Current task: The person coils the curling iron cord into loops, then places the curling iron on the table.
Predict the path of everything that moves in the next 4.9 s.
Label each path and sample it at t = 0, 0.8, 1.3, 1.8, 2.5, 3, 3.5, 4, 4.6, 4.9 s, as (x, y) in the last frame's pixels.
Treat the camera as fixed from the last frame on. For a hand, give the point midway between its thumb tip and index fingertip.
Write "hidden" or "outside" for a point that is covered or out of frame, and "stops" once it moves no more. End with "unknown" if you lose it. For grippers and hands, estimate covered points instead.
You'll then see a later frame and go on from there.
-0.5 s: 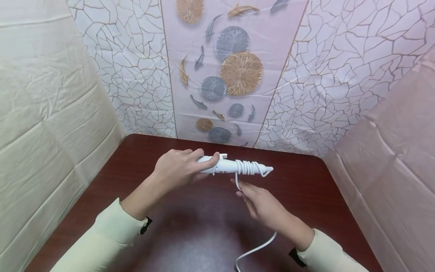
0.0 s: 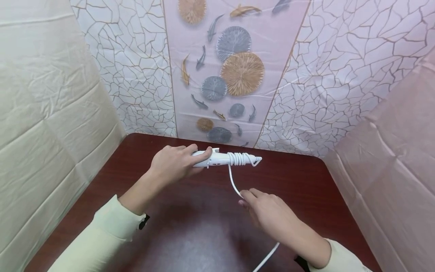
white curling iron with cord: (220, 159) (226, 171) (230, 176) (234, 179) (234, 172) (229, 163) (224, 158) (228, 163) (231, 171) (235, 178)
left hand: (213, 158) (217, 168) (221, 172) (224, 172) (224, 167) (219, 161) (216, 158) (220, 162) (223, 169) (225, 171)
right hand: (245, 200) (253, 167) (256, 160) (251, 168) (248, 176) (236, 182) (239, 197) (248, 189) (251, 169) (250, 164)

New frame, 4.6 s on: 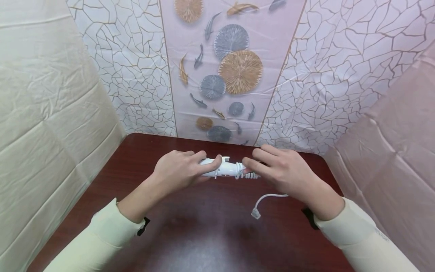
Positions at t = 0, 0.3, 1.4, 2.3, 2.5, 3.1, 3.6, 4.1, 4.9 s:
white curling iron with cord: (230, 169) (233, 176) (233, 166) (226, 154) (226, 159) (232, 171) (234, 177) (237, 183) (236, 171)
left hand: (221, 167) (223, 169) (223, 162) (217, 155) (219, 159) (225, 168) (227, 171) (228, 171) (229, 165)
right hand: (249, 167) (248, 162) (240, 178) (241, 183) (242, 181) (253, 172) (251, 163) (248, 170) (237, 186)

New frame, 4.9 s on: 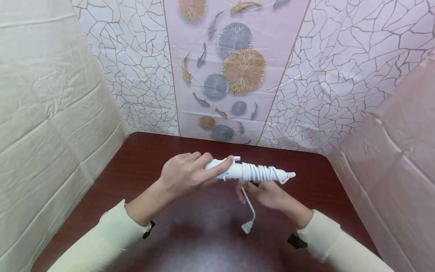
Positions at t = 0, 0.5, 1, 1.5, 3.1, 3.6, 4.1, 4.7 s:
white curling iron with cord: (239, 171) (233, 161) (233, 165) (236, 175) (237, 175) (233, 172) (233, 174) (234, 177)
right hand: (240, 185) (234, 197) (246, 192) (248, 183) unknown

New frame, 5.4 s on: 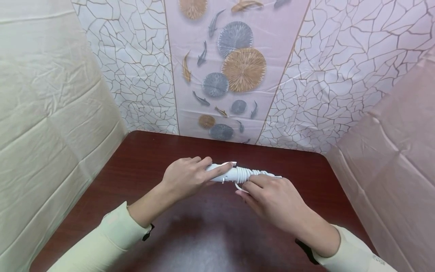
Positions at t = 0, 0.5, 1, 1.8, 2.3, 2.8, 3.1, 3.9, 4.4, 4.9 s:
white curling iron with cord: (235, 175) (236, 179) (238, 186) (240, 187) (239, 190) (237, 192) (238, 191) (238, 192) (231, 188) (231, 198)
left hand: (230, 171) (231, 176) (232, 181) (233, 176) (233, 178) (234, 180) (236, 181) (230, 186) (220, 189) (223, 190)
right hand: (246, 191) (247, 193) (247, 174) (247, 174) (248, 181) (243, 179) (247, 187) (251, 186) (252, 189) (248, 204)

